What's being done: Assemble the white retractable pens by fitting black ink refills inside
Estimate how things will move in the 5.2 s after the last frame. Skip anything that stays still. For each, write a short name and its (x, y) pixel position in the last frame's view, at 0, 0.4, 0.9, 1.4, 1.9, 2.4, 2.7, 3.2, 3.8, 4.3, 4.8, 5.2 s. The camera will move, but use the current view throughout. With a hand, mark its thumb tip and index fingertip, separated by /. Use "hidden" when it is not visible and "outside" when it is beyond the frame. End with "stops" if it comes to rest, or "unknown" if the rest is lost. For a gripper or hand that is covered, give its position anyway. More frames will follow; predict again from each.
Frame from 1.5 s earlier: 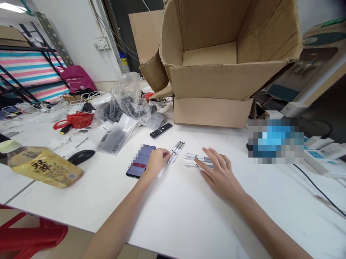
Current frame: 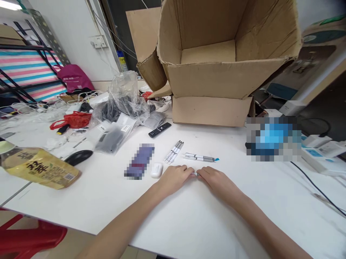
white retractable pen barrel: (193, 173) (193, 172) (192, 169) (191, 173) (189, 171) (185, 171) (181, 168) (181, 167) (184, 170) (177, 166) stops
grey pen grip with tip: hidden hidden (203, 168) (199, 173) (200, 170) (204, 167) (210, 160) (219, 157) stops
black ink refill: hidden hidden hidden hidden hidden (196, 169) (193, 163) (195, 161) (198, 168) (196, 166) stops
left hand: (194, 175)/(191, 175) (193, 172)/(192, 176) (191, 171)/(193, 171) (193, 174)/(191, 176) (192, 173)/(193, 172) (189, 171)/(189, 173) (184, 168)/(186, 171) (187, 164)/(184, 171) (191, 168)/(186, 175) (184, 161)/(179, 173) stops
right hand: (200, 175)/(200, 179) (202, 172)/(201, 176) (203, 169)/(201, 164) (205, 168)/(197, 162) (203, 171)/(198, 158) (204, 167)/(200, 156) (216, 156)/(213, 150) (221, 156)/(221, 157) (202, 164)/(206, 176) (204, 163)/(206, 174) (204, 164)/(204, 170) (205, 163)/(208, 174)

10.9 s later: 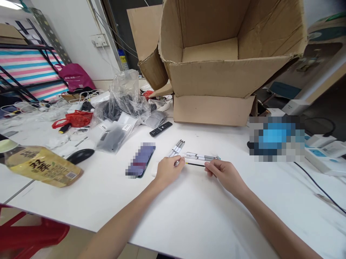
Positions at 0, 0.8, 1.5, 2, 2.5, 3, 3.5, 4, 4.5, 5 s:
white retractable pen barrel: (177, 163) (177, 163) (179, 166) (185, 172) (182, 168) (183, 169) (185, 170) (184, 170) (181, 167) (180, 166)
smartphone with blue screen on a stand: (275, 136) (275, 136) (275, 136) (275, 136) (275, 136) (273, 137) (269, 134) (250, 131) stops
left hand: (183, 159)/(176, 169) (184, 159)/(178, 170) (185, 161)/(181, 172) (189, 168)/(186, 177) (187, 164)/(183, 174) (188, 165)/(183, 174) (188, 166)/(184, 175) (188, 166)/(183, 175) (185, 162)/(181, 172) (185, 162)/(180, 172)
right hand: (205, 163)/(207, 173) (204, 164)/(206, 169) (206, 162)/(209, 173) (200, 170)/(200, 173) (220, 152)/(216, 152) (251, 143)/(290, 144) (248, 143)/(284, 142) (231, 141)/(264, 135) (218, 153)/(215, 162) (220, 162)/(223, 162)

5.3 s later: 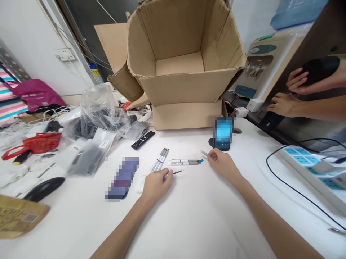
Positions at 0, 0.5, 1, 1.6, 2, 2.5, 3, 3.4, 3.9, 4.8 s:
white retractable pen barrel: (165, 176) (166, 176) (171, 180) (174, 180) (174, 182) (177, 183) (178, 181) (178, 173) (183, 183) (187, 187)
grey pen grip with tip: (205, 154) (191, 166) (180, 176) (181, 177) (181, 179) (182, 182) (182, 180) (190, 169) (209, 176) (204, 164)
left hand: (170, 172)/(167, 183) (170, 172)/(168, 182) (181, 182)/(175, 181) (181, 183)/(180, 177) (180, 182)/(181, 178) (181, 185)/(183, 180) (181, 184)/(182, 181) (176, 176)/(178, 174) (180, 186)/(183, 184) (180, 184)/(180, 186)
right hand: (209, 159)/(208, 159) (195, 166)/(194, 165) (186, 174)/(187, 178) (186, 173)/(191, 180) (185, 176)/(191, 183) (185, 177)/(192, 186) (185, 175)/(192, 184) (194, 165)/(195, 171) (180, 185)/(184, 186) (183, 188)/(186, 190)

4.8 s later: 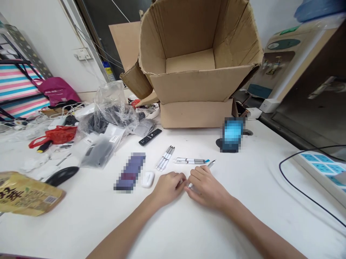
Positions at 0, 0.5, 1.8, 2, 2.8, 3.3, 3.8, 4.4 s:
right hand: (187, 186)/(191, 188) (188, 185)/(193, 189) (190, 188)/(181, 178) (190, 187)/(179, 171) stops

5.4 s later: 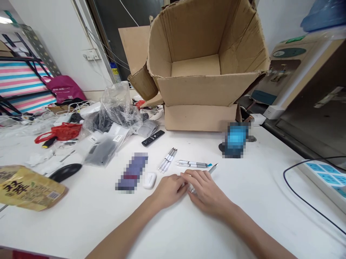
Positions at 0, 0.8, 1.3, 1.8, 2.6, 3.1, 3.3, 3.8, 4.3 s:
white retractable pen barrel: (193, 190) (192, 191) (195, 193) (195, 193) (194, 195) (194, 188) (194, 189) (187, 172) (187, 152)
grey pen grip with tip: (213, 168) (212, 170) (212, 170) (223, 181) (221, 182) (219, 180) (218, 180) (197, 169) hidden
left hand: (185, 185)/(185, 188) (185, 185)/(184, 189) (185, 185)/(183, 189) (185, 185)/(184, 189) (183, 185)/(183, 191) (187, 183)/(187, 195) (193, 191)/(188, 200) (180, 171)/(179, 182) (171, 166)/(173, 167)
right hand: (192, 190)/(181, 175) (191, 192)/(179, 176) (194, 193)/(179, 177) (193, 192)/(180, 176) (192, 196)/(179, 180) (192, 192)/(184, 171) (194, 191)/(183, 173) (202, 170)/(198, 169) (202, 168)/(197, 157)

